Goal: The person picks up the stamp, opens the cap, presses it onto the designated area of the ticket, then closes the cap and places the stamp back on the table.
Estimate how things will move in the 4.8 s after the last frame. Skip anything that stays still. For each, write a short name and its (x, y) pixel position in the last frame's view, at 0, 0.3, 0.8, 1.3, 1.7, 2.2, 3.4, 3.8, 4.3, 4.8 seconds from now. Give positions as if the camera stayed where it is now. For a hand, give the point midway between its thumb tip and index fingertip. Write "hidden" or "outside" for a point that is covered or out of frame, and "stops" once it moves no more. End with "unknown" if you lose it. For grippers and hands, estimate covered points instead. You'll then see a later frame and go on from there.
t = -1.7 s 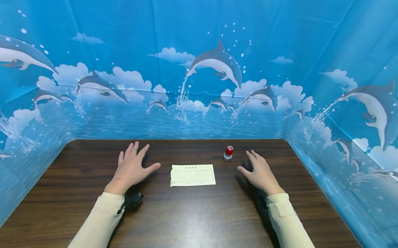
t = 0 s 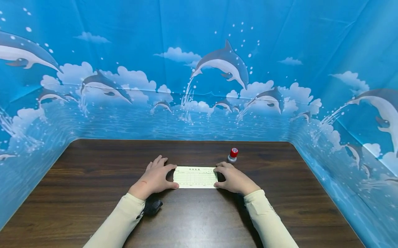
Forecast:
red-handled stamp: (233, 154) (233, 154) (234, 154) (234, 154) (234, 154) (233, 153) (223, 156) (222, 156) (218, 157) (213, 159)
translucent stamp cap: (231, 160) (231, 160) (231, 160) (230, 160) (230, 162) (229, 160) (216, 161) (214, 161) (210, 161) (205, 162)
right hand: (209, 179) (209, 179) (219, 160) (229, 153) (228, 154) (227, 153) (218, 156) (216, 157) (213, 158) (208, 160)

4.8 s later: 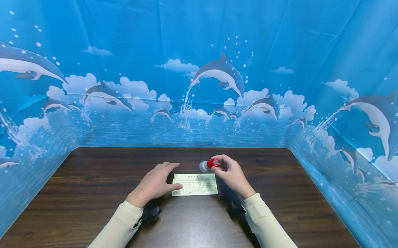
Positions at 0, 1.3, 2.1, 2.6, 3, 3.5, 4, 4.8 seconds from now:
red-handled stamp: (211, 164) (203, 167) stops
translucent stamp cap: (203, 167) (194, 170) (192, 170) stops
left hand: (175, 175) (190, 171) (191, 173) (188, 171) stops
right hand: (206, 165) (199, 168) (198, 169) stops

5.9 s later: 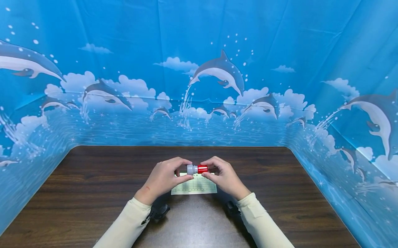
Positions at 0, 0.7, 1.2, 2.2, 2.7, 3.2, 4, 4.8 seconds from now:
translucent stamp cap: (190, 169) (189, 169) (189, 170) (188, 171) (188, 170) (188, 171) (187, 172) (183, 165)
left hand: (188, 172) (188, 171) (187, 172) (187, 173) (187, 172) (187, 173) (186, 174) (181, 165)

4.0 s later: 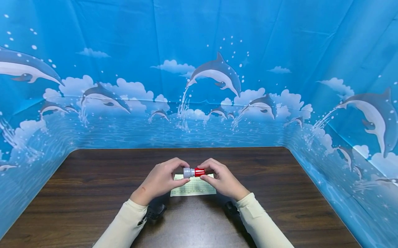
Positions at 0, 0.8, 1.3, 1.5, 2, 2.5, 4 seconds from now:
red-handled stamp: (198, 172) (202, 165) (205, 163) (205, 163) (206, 163) (209, 161) (212, 162)
translucent stamp cap: (186, 173) (182, 166) (179, 163) (179, 164) (177, 162) (176, 162) (168, 163)
left hand: (185, 175) (180, 167) (178, 163) (177, 164) (175, 162) (174, 161) (164, 162)
right hand: (194, 174) (200, 167) (203, 164) (203, 164) (204, 163) stops

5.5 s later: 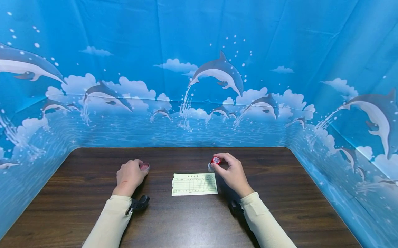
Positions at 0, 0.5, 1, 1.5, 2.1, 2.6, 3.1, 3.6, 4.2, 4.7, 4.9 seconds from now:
red-handled stamp: (214, 163) (216, 162) (216, 160) (216, 161) (214, 164) (211, 171) (209, 174) stops
left hand: (140, 167) (161, 161) (175, 183) (175, 180) (176, 179) unknown
right hand: (207, 161) (208, 160) (208, 159) (209, 159) (207, 162) (203, 170) stops

